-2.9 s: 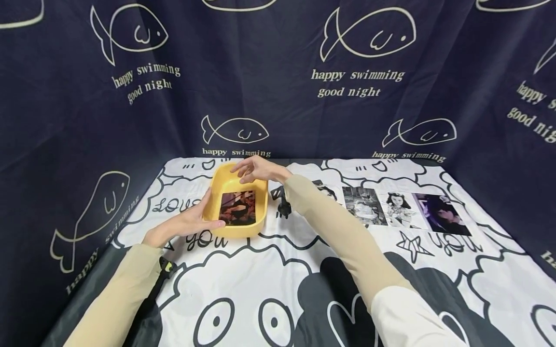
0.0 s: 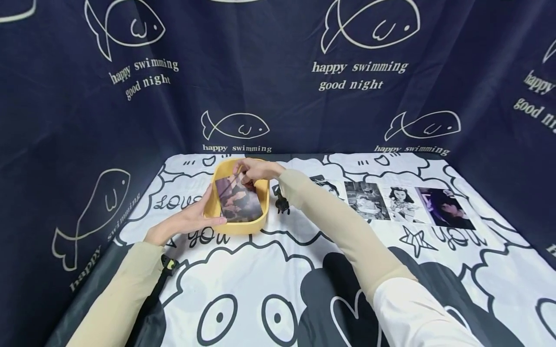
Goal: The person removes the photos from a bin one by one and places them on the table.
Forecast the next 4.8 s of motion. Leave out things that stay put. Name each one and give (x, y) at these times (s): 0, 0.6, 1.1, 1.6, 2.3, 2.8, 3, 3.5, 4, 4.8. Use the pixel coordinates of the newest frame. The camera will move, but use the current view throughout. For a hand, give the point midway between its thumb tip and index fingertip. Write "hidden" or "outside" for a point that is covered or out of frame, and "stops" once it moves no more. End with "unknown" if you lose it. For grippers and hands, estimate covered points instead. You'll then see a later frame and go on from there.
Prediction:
dark red-toned photo: (239, 200) (252, 175) (298, 199) (331, 237) (332, 243) (326, 251) stops
right hand: (243, 179) (264, 156) (310, 177) (341, 213) (342, 223) (307, 198) (285, 181) (249, 178) (245, 185) (250, 190)

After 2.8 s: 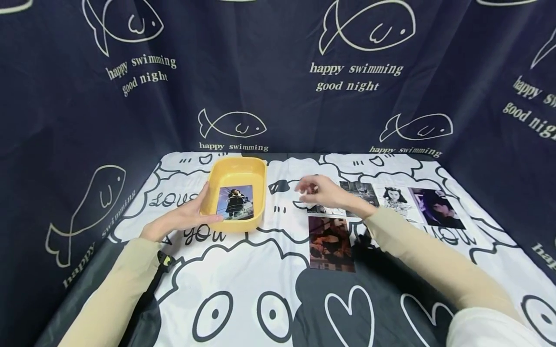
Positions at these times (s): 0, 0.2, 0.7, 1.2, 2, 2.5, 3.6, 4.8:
blue photo of a figure in a dark dress: (235, 202) (235, 202) (235, 202) (235, 202) (235, 203) (236, 203) (229, 196) (287, 185)
right hand: (304, 196) (282, 180) (246, 176) (242, 184) (247, 189) (246, 190) (240, 181) (299, 167)

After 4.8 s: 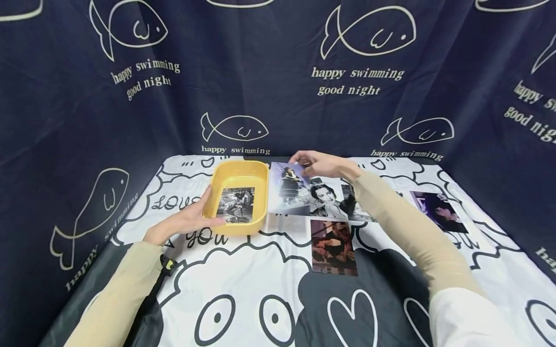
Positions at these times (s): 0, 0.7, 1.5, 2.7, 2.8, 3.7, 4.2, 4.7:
blue photo of a figure in a dark dress: (289, 188) (365, 232) (378, 246) (380, 256) stops
right hand: (301, 170) (372, 211) (381, 229) (258, 173) (250, 176) (247, 189) stops

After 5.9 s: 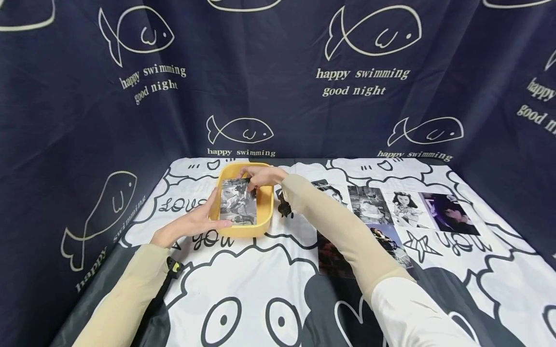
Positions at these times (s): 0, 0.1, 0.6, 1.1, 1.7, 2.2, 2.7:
black-and-white scene photo: (239, 201) (240, 201) (254, 183) (294, 184) (374, 215) (431, 248) (437, 256)
right hand: (248, 187) (249, 185) (266, 166) (304, 166) (378, 194) (433, 223) (438, 236)

